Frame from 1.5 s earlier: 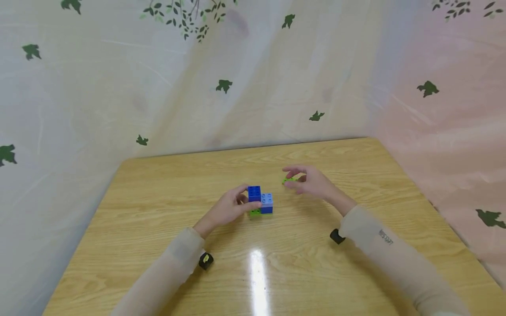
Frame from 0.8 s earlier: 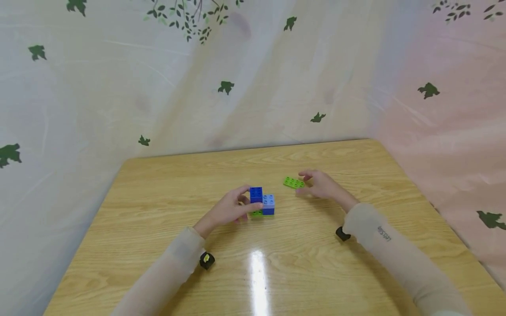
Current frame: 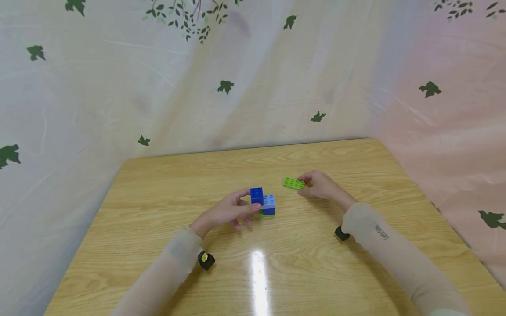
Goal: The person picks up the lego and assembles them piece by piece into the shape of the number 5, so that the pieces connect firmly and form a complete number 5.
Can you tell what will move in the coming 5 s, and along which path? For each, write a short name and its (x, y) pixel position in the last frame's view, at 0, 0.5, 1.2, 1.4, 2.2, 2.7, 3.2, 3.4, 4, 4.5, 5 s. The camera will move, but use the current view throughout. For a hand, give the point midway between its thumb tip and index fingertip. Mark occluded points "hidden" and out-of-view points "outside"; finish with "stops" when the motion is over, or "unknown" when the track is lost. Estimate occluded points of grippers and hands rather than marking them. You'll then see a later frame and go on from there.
lime green flat lego plate: (294, 183) (294, 184) (286, 183) (284, 183) (273, 181) (265, 186) (264, 189) stops
right hand: (299, 186) (298, 185) (290, 182) (287, 182) (277, 180) (271, 185) (270, 189) stops

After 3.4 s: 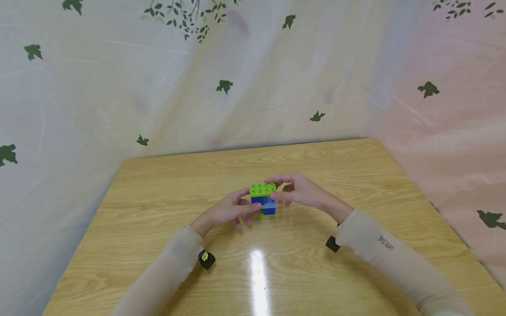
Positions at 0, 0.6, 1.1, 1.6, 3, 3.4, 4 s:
left hand: (262, 198) (257, 193) (257, 194) (258, 194) (257, 193) stops

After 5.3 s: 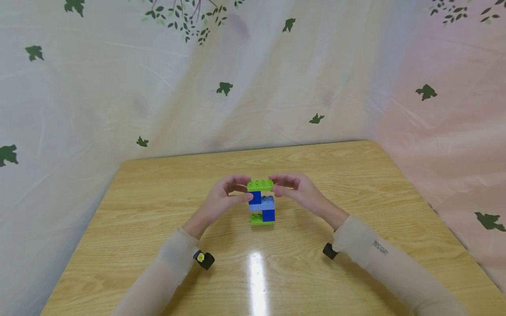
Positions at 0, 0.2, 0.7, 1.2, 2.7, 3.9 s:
blue and green lego assembly: (262, 206) (261, 205) (260, 200) (260, 196) (258, 190) (258, 192)
lime green flat lego plate: (260, 185) (259, 182) (258, 179) stops
right hand: (273, 184) (271, 180) (269, 176) (268, 175) (264, 174) (264, 176)

